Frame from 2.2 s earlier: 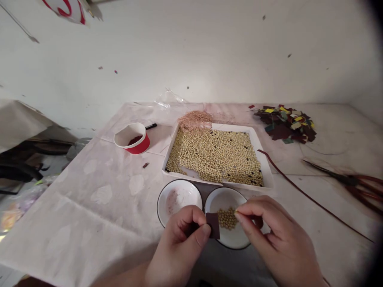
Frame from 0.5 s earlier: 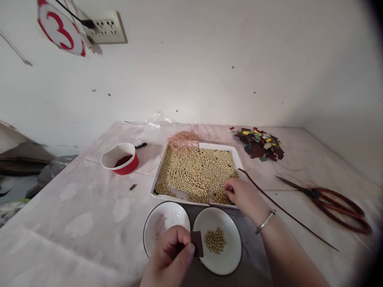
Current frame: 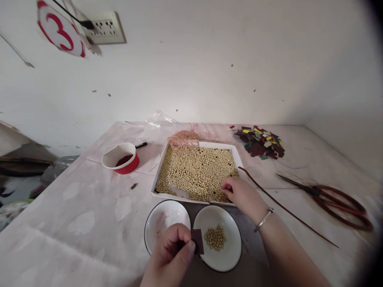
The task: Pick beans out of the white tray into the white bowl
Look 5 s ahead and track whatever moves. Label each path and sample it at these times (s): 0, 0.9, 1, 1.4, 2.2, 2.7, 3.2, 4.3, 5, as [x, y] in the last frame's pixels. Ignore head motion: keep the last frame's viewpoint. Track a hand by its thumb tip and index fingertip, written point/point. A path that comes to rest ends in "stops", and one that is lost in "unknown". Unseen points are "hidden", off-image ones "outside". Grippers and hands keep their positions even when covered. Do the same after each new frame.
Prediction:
right hand: [220, 188]/[221, 184] [205, 249]/[203, 265] [205, 246]/[204, 259] [207, 244]/[206, 260] [227, 191]/[223, 190] [224, 187]/[225, 189] [208, 244]/[203, 251] [223, 224]/[220, 233] [230, 193]/[228, 195]

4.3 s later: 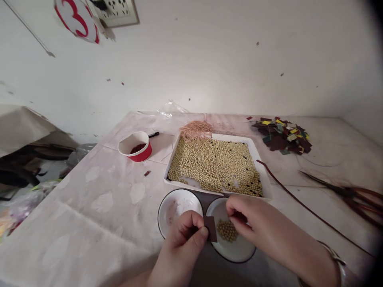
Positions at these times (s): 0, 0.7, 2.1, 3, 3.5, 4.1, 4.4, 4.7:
right hand: [237, 216]/[235, 224] [246, 186]/[243, 187] [240, 183]/[241, 187] [216, 226]/[215, 234] [215, 233]/[216, 242] [241, 199]/[239, 205] [245, 187]/[240, 186] [242, 190]/[237, 187]

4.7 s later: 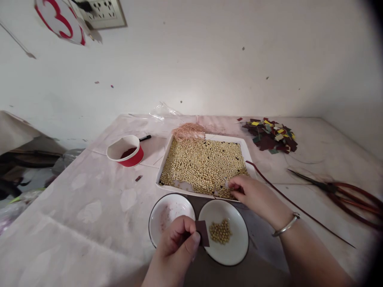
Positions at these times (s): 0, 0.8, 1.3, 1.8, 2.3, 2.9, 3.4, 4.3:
small brown sandpaper square: [202, 233] [203, 233] [202, 233] [200, 229] [199, 224] [201, 231] [201, 231] [205, 236]
right hand: [234, 191]/[229, 189] [237, 192]/[239, 196] [227, 208]/[228, 213] [206, 231]/[209, 242] [205, 231]/[209, 244] [234, 192]/[232, 196] [231, 190]/[226, 186] [227, 188]/[229, 191]

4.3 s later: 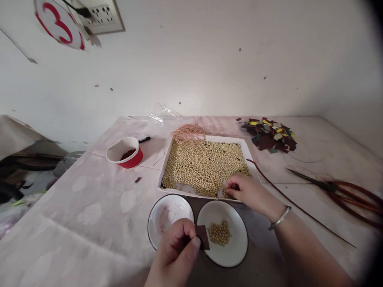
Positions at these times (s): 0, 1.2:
small brown sandpaper square: [202, 237] [197, 228]
right hand: [226, 188]/[228, 191] [202, 235]/[202, 240]

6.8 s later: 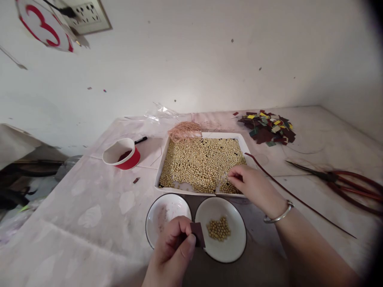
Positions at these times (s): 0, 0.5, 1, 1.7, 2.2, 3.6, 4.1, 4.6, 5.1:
small brown sandpaper square: [198, 234] [195, 227] [195, 234] [196, 233] [196, 233] [197, 232] [198, 233] [199, 238] [200, 237]
right hand: [232, 176]/[230, 180] [195, 236]/[197, 250] [193, 227]/[196, 239] [200, 227]/[202, 238] [200, 225]/[199, 236] [233, 184]/[230, 187] [233, 184]/[231, 188] [231, 187]/[230, 189] [230, 190]/[228, 191]

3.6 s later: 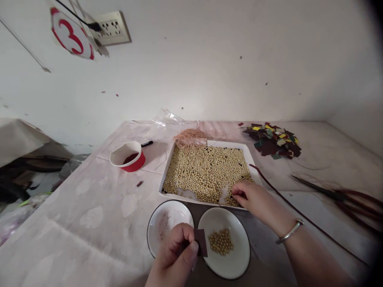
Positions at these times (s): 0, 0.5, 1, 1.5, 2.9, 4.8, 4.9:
left hand: [194, 242]/[191, 256] [195, 243]/[194, 256] [197, 250]/[196, 258] [197, 247]/[195, 257] [196, 245]/[195, 256] unknown
right hand: [237, 195]/[234, 198] [238, 195]/[235, 199] [235, 198]/[234, 200] [234, 201]/[232, 202] [235, 196]/[235, 199] [222, 227]/[220, 230] [231, 205]/[227, 209]

